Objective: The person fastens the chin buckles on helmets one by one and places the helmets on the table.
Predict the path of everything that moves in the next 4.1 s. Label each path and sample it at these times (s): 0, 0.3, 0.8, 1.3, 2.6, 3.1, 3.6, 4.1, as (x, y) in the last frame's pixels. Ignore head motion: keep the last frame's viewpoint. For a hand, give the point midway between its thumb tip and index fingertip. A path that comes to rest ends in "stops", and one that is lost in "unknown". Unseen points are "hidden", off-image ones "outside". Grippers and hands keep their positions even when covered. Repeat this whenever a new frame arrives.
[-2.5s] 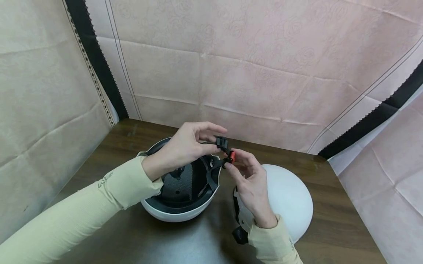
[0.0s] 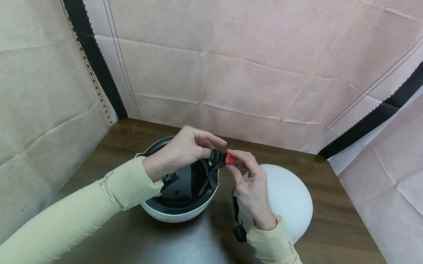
left hand: (217, 149) (217, 150) (215, 152) (213, 153) (209, 156) (213, 154) (209, 151) (207, 151)

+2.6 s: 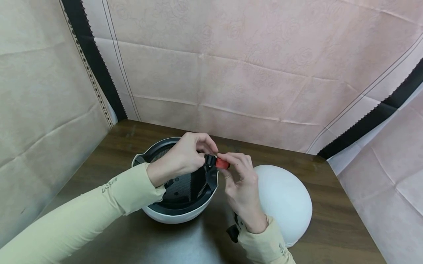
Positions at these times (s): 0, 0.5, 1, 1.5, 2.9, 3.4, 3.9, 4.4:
left hand: (207, 157) (211, 155) (208, 152) (206, 152) (192, 151) (175, 145) (150, 145) (143, 154)
right hand: (217, 162) (216, 162) (218, 161) (218, 161) (210, 173) (209, 176) stops

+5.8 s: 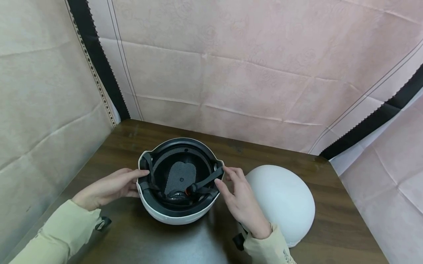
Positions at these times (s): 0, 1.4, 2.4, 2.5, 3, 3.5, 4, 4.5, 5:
left hand: (149, 177) (149, 167) (146, 163) (146, 162) (146, 160) (147, 157) (147, 160) (151, 160) (152, 162)
right hand: (218, 173) (218, 173) (217, 174) (217, 175) (218, 177) (218, 178) (215, 179) (191, 184) (176, 190)

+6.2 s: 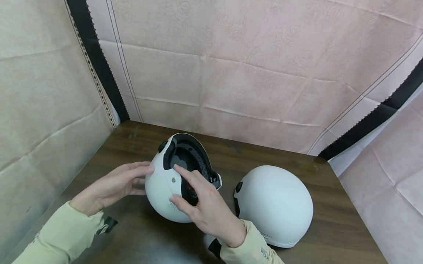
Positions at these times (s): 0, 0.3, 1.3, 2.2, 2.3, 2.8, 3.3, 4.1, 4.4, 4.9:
right hand: (171, 182) (171, 183) (174, 184) (178, 178) (177, 179) (182, 179) (180, 181) (188, 174) (190, 173) (193, 180)

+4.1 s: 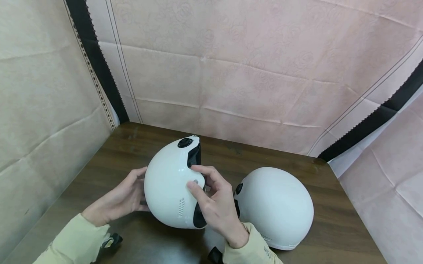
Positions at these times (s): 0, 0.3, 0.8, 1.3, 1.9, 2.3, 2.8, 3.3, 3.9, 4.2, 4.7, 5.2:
white helmet with black lining: (174, 183) (176, 182) (176, 182) (180, 182) (181, 182) (183, 182) (184, 180) (186, 181) stops
right hand: (188, 176) (190, 175) (193, 182) (198, 179) (197, 185) (199, 184) (203, 182) (208, 182) (211, 180) (210, 180) (213, 183) (213, 185)

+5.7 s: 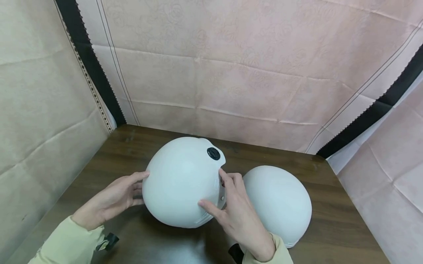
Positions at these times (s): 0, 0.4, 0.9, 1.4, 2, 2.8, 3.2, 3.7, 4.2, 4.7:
white helmet with black lining: (183, 182) (181, 184) (180, 187) (179, 188) (180, 188) (179, 189) (177, 190) stops
right hand: (209, 185) (204, 185) (205, 186) (204, 183) (204, 183) (203, 182) (204, 184) (202, 188) stops

